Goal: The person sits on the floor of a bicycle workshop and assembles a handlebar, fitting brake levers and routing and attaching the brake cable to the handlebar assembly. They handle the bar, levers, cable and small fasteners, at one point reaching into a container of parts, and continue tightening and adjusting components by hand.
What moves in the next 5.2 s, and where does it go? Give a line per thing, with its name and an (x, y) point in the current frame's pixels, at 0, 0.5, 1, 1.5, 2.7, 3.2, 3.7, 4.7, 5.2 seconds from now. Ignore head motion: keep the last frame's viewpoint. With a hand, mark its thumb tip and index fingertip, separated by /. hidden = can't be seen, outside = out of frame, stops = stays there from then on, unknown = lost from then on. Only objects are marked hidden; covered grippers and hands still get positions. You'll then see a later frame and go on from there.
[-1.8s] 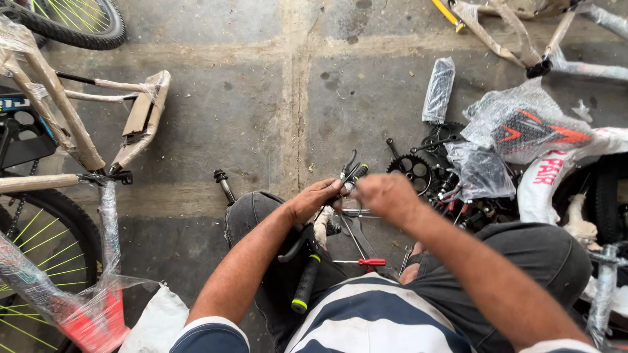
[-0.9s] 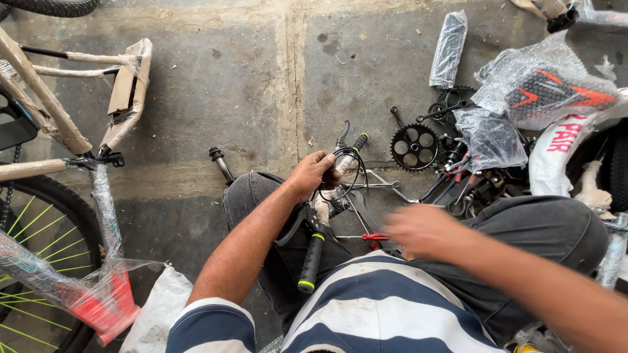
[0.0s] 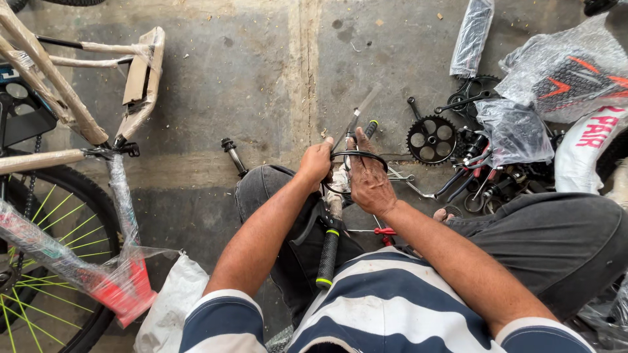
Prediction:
handlebar with black and green grips: (338, 194) (338, 191) (339, 194) (337, 195) (317, 144) (166, 138) (185, 214) hidden hidden
black brake cable: (357, 162) (360, 188) (362, 187) (360, 192) (336, 151) (202, 141) (205, 235) hidden hidden
paper-wrapped handlebar with stem: (619, 188) (619, 188) (619, 188) (619, 188) (619, 188) (619, 188) (619, 188) (619, 188) (623, 201)
left hand: (333, 134)/(337, 155) (358, 157)/(354, 168) (359, 160)/(354, 175) (355, 157)/(352, 172) (322, 155)/(310, 128) (182, 156)/(158, 127) (190, 231)/(168, 213) unknown
right hand: (347, 161)/(347, 123) (357, 166)/(355, 170) (396, 160)/(397, 151) (381, 177)/(379, 161) (406, 159)/(403, 155) (403, 170)/(402, 165) (404, 181)/(404, 176) (536, 213)/(545, 211) (539, 237)/(561, 249)

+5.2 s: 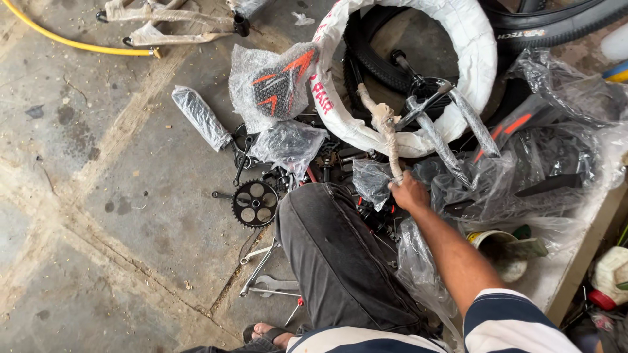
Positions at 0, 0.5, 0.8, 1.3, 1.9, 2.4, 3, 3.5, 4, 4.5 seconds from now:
paper-wrapped handlebar with stem: (384, 120) (379, 60) (181, 188) (176, 322) (194, 315) stops
clear plastic bag of brake parts: (289, 146) (289, 146) (289, 146) (289, 146) (293, 145) (326, 134) (274, 130) (234, 246) (259, 246) (263, 257)
right hand: (384, 183)/(403, 172) (405, 159)/(416, 160) (301, 210)/(312, 181) (250, 292)/(239, 264) (292, 158)/(298, 166) (327, 127)/(326, 130) (267, 152)/(266, 149) (236, 239)/(247, 229) (242, 233)/(245, 225) (253, 222)/(251, 224)

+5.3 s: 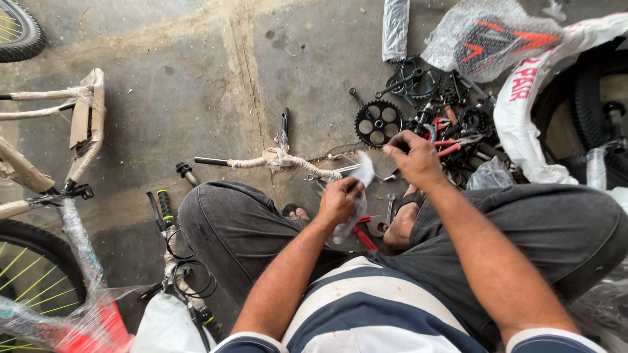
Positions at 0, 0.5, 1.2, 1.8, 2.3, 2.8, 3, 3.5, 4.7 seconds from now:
clear plastic bag of brake parts: (353, 194) (342, 171) (381, 172) (380, 185) (374, 186) (381, 168) (379, 168) (377, 171) (378, 164)
grey-black brake caliper: hidden hidden hidden hidden hidden (465, 110) (464, 107) (424, 142) (424, 142)
left hand: (361, 183)/(359, 185) (354, 174)/(357, 176) (351, 187)/(343, 193) (338, 180)/(334, 188) (351, 181)/(347, 190) (338, 171)/(338, 183) (341, 175)/(339, 186) (355, 182)/(355, 192) (373, 161)/(362, 167)
right hand: (384, 151)/(388, 147) (358, 182)/(354, 174) (413, 151)/(419, 151) (398, 154)/(397, 144) (366, 200)/(365, 188) (454, 110)/(449, 115) (431, 117)/(460, 106) (363, 184)/(369, 175) (387, 163)/(392, 157)

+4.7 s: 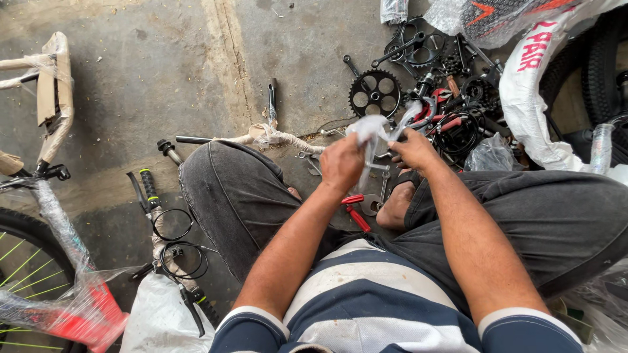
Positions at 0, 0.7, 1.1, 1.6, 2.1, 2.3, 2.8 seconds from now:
clear plastic bag of brake parts: (373, 139) (353, 141) (344, 144) (357, 141) (345, 110) (325, 113) (351, 122)
left hand: (367, 137)/(355, 143) (329, 119)/(331, 131) (327, 120)/(327, 130) (316, 122)/(313, 132) (298, 114)/(310, 122) (292, 113)/(307, 120) (336, 131)/(319, 128)
right hand: (382, 138)/(387, 132) (364, 146)/(358, 139) (347, 171)/(340, 167) (362, 162)/(359, 158) (373, 165)/(381, 160) (374, 162)/(384, 140) (343, 132)/(333, 133)

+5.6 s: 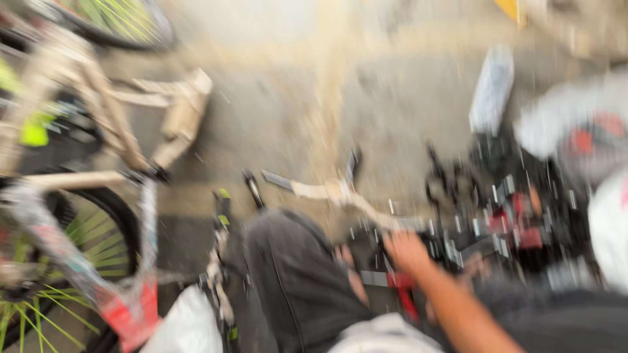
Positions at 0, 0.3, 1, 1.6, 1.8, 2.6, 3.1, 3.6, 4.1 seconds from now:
black brake caliper: hidden hidden (407, 238) (421, 255) (419, 256) (420, 261) (420, 259) (410, 256) (404, 233)
right hand: (389, 244)/(381, 225) (371, 239)/(375, 235) (423, 234)/(427, 228) (426, 251)/(425, 240) (429, 250)/(426, 240) (426, 237)/(434, 253) (426, 237)/(431, 245) (423, 245)/(418, 248) (403, 265)/(406, 249)

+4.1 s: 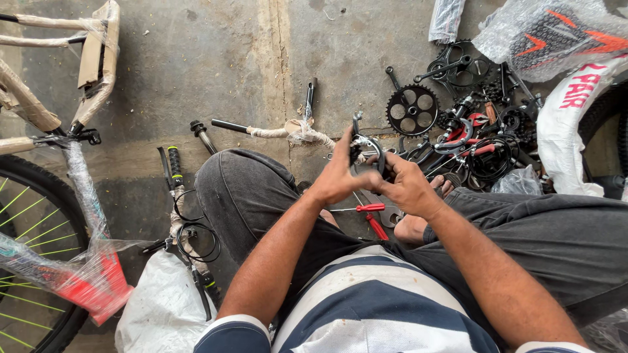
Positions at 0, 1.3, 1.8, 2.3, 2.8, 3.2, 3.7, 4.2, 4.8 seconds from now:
black brake caliper: (366, 152) (330, 137) (321, 126) (328, 124) (326, 129) (332, 135) (338, 154) (344, 161) (353, 155)
black brake lever: hidden (396, 175) (374, 157) (395, 164) stops
red-handled screwdriver: (377, 227) (377, 227) (377, 227) (377, 227) (372, 187) (385, 189) stops
small steel spanner: hidden hidden hidden hidden hidden hidden (444, 254) (444, 254) (482, 235)
left hand: (377, 180)/(348, 125) (327, 131)/(337, 125) (315, 119)/(327, 114) (325, 121)/(332, 115) (319, 125)/(325, 114) (322, 129)/(335, 121) (332, 148)/(338, 138) (341, 151)/(347, 153) (354, 157)/(353, 145)
right hand: (368, 184)/(370, 168) (391, 181)/(402, 176) (368, 155)/(373, 152) (378, 196)/(379, 189) (372, 201)/(372, 184) (551, 142)/(573, 111) (515, 237)/(527, 233) (473, 221)/(476, 219) (441, 260)/(440, 262)

